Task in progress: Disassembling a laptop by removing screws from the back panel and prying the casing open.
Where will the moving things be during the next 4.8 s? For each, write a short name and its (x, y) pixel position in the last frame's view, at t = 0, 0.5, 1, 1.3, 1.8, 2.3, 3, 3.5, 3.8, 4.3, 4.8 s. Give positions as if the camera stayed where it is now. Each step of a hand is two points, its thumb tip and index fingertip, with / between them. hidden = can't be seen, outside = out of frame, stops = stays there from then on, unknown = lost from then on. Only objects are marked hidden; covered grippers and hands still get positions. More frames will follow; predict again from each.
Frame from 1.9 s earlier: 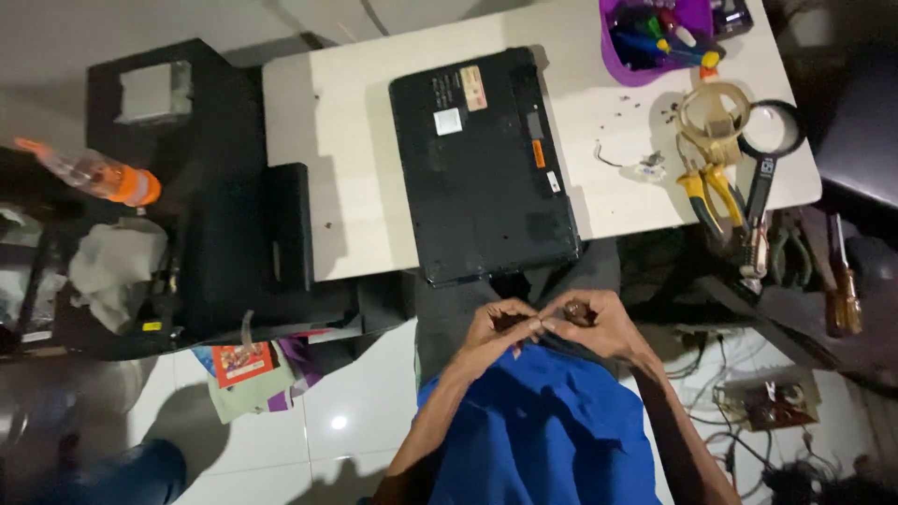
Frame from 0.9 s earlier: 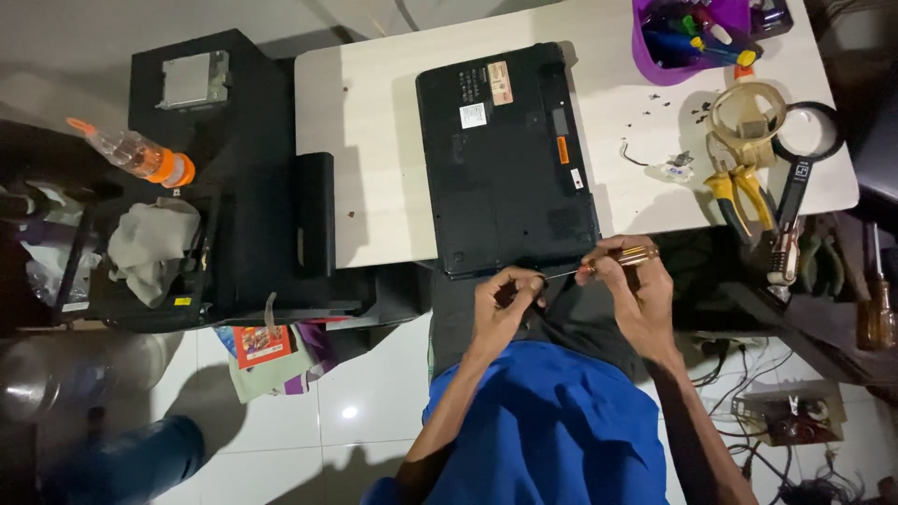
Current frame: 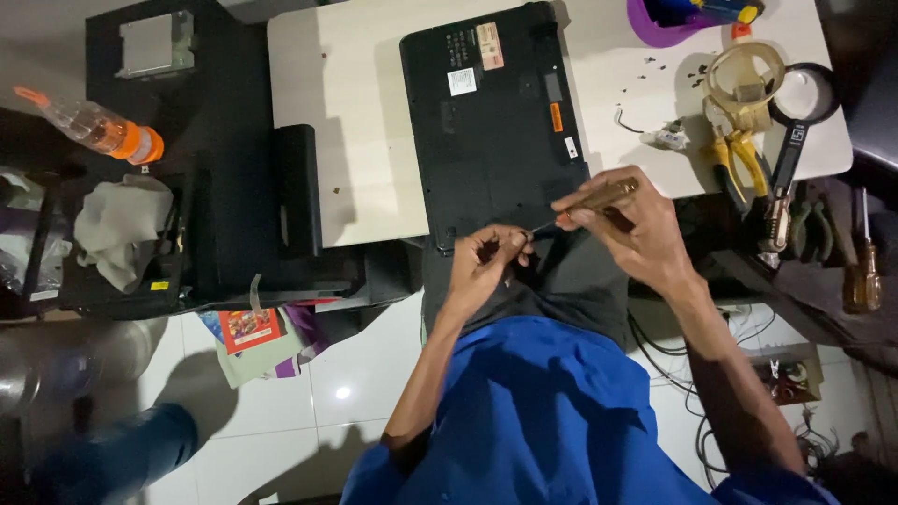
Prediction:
small amber-handled screwdriver: (586, 205) (558, 161) (551, 147) (552, 151) (535, 158) (530, 163) (522, 176) hidden hidden hidden hidden
left hand: (521, 235)/(529, 241) (514, 213)/(520, 208) (503, 195)/(508, 190) (511, 199)/(515, 194) (503, 203)/(526, 197) (501, 201)/(524, 197) (516, 199)/(523, 193) (518, 193)/(521, 193) (519, 191)/(519, 196) (529, 196)/(518, 201) (531, 193)/(493, 216)
right hand: (571, 208)/(579, 190) (531, 173)/(550, 150) (520, 158)/(535, 136) (524, 160)/(537, 136) (520, 172)/(530, 151) (519, 177)/(527, 156) (518, 194)/(515, 161) (523, 184)/(518, 169) (537, 184)/(537, 176) (525, 186)/(536, 183) (516, 183)/(532, 184)

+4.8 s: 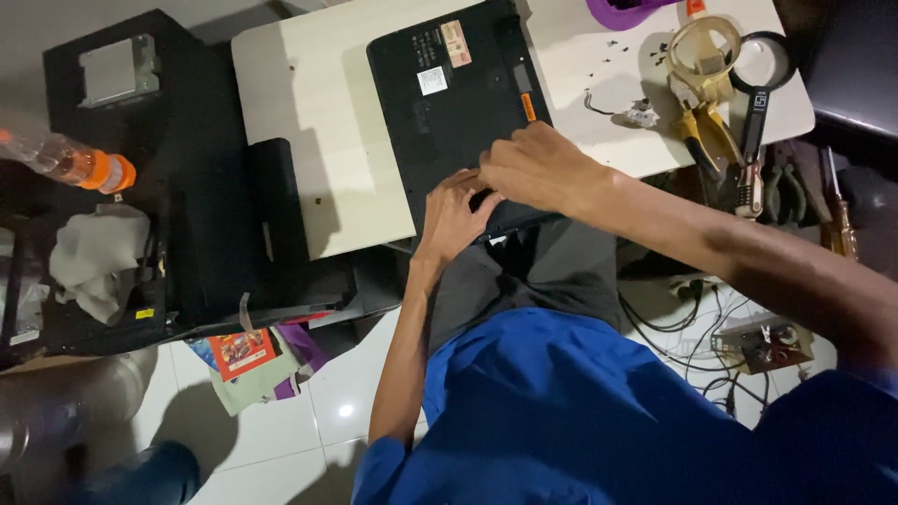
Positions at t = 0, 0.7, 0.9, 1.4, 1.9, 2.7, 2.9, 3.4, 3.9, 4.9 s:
small amber-handled screwdriver: hidden hidden hidden hidden hidden hidden (559, 134) (598, 223) (597, 211) (587, 229)
left hand: (512, 183)/(477, 210) (509, 186)/(485, 202) (512, 184)/(489, 200) (505, 182)/(484, 206) (515, 185)/(482, 205) (506, 188)/(494, 189) (503, 217)/(489, 170) (485, 244)/(498, 195) (492, 248)/(490, 181) (492, 254)/(504, 170)
right hand: (496, 175)/(511, 174) (493, 177)/(514, 181) (503, 172)/(516, 175) (502, 177)/(515, 181) (514, 176)/(511, 175) (510, 173)/(518, 173) (549, 147)/(556, 121) (569, 224)/(585, 209) (563, 200)/(578, 215) (556, 216)/(566, 250)

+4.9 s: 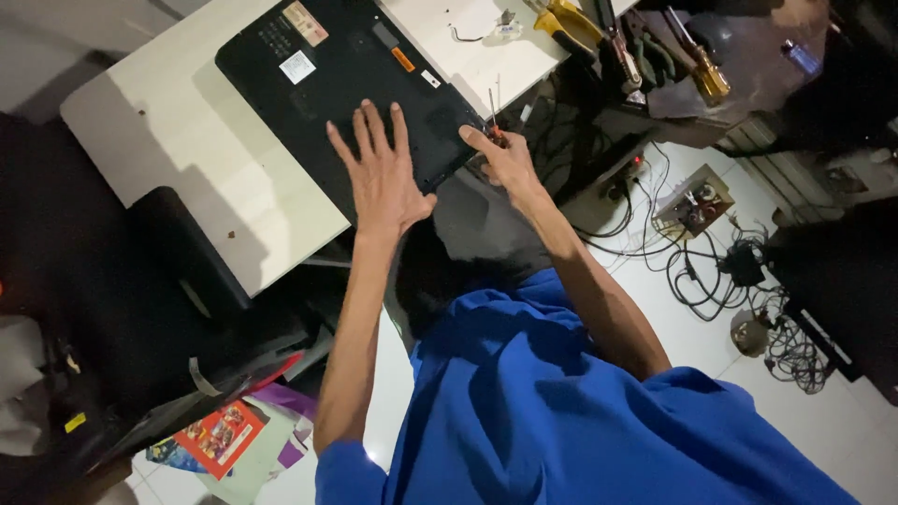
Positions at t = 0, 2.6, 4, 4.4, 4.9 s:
small amber-handled screwdriver: (495, 129) outside outside (521, 65) (484, 109)
left hand: (425, 198)/(396, 108) (419, 245)/(424, 231) (378, 50)/(372, 36) (486, 95)/(483, 88) (468, 147)/(467, 147)
right hand: (463, 130)/(487, 158) outside outside (494, 81)/(503, 82) (465, 128)/(497, 124)

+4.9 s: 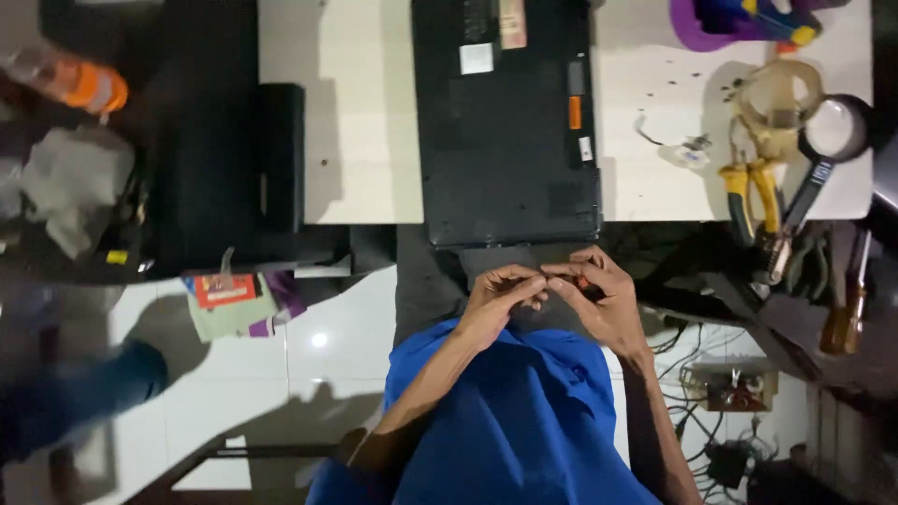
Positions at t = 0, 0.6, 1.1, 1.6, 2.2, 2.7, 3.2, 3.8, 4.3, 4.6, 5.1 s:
small amber-handled screwdriver: (578, 281) (507, 269) (484, 270) (433, 257) hidden hidden hidden hidden hidden hidden (427, 225)
left hand: (543, 282)/(545, 278) (469, 265)/(473, 265) (456, 267)/(458, 263) (431, 252)/(430, 248) (414, 248)/(409, 235) (426, 244)/(419, 232) (428, 244)/(422, 232) (425, 242)/(379, 256) (435, 246)/(423, 237) stops
right hand: (549, 281)/(577, 301) (521, 287)/(502, 272) (499, 278)/(480, 262) (446, 250)/(444, 244) (409, 239)/(420, 227) (408, 222)/(421, 224) (410, 225)/(420, 222) (407, 236)/(412, 226) (422, 212)/(441, 215) (416, 230)/(447, 227) (425, 216)/(448, 214)

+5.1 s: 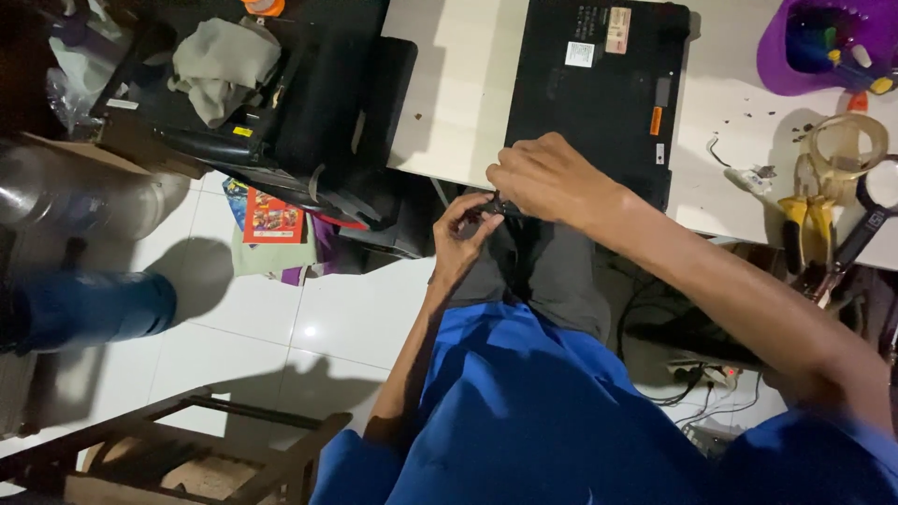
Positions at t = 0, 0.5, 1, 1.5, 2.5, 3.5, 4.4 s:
left hand: (504, 218)/(491, 201) (504, 216)/(491, 200) (500, 204)/(495, 196) (500, 201)/(496, 194) (495, 151)/(497, 144) (492, 157)/(505, 148) (514, 147)/(512, 144)
right hand: (497, 186)/(522, 187) (483, 174)/(523, 189) (487, 187)/(522, 184) (497, 190)/(530, 182) (511, 120)/(523, 116) (519, 122)/(526, 121) (518, 130)/(522, 118)

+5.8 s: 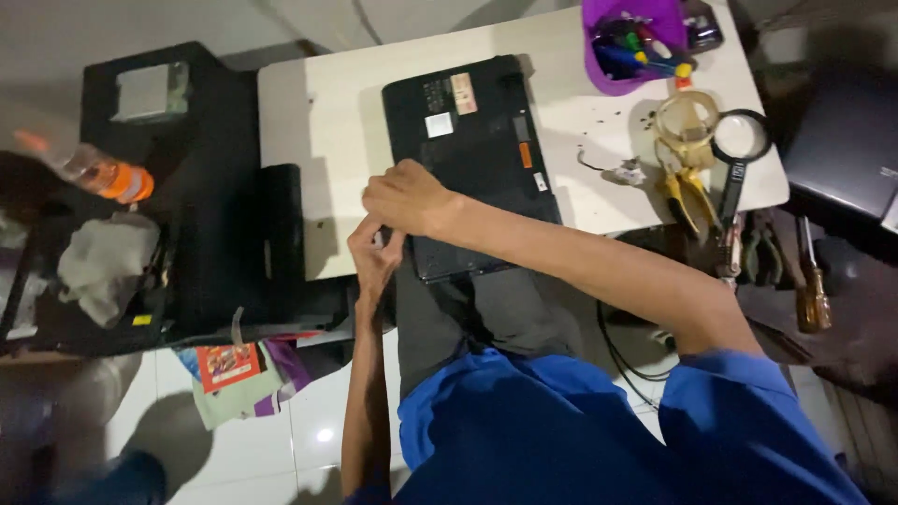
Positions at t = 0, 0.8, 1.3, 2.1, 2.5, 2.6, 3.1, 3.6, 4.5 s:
small amber-handled screwdriver: hidden hidden hidden hidden hidden hidden hidden (430, 193) (620, 134)
left hand: (402, 219)/(401, 215) (401, 225)/(400, 213) (401, 227)/(400, 217) (377, 220)/(390, 222) (389, 221)/(395, 223) (393, 222)/(397, 225) (388, 219)/(398, 223) (411, 222)/(401, 201) (396, 195)/(398, 178)
right hand: (377, 200)/(388, 207) (383, 199)/(388, 206) (368, 208)/(391, 206) (389, 206)/(406, 199) (378, 201)/(408, 198) (380, 207)/(406, 198) (384, 213)/(398, 204) (445, 187)/(458, 190) (640, 133)/(633, 134)

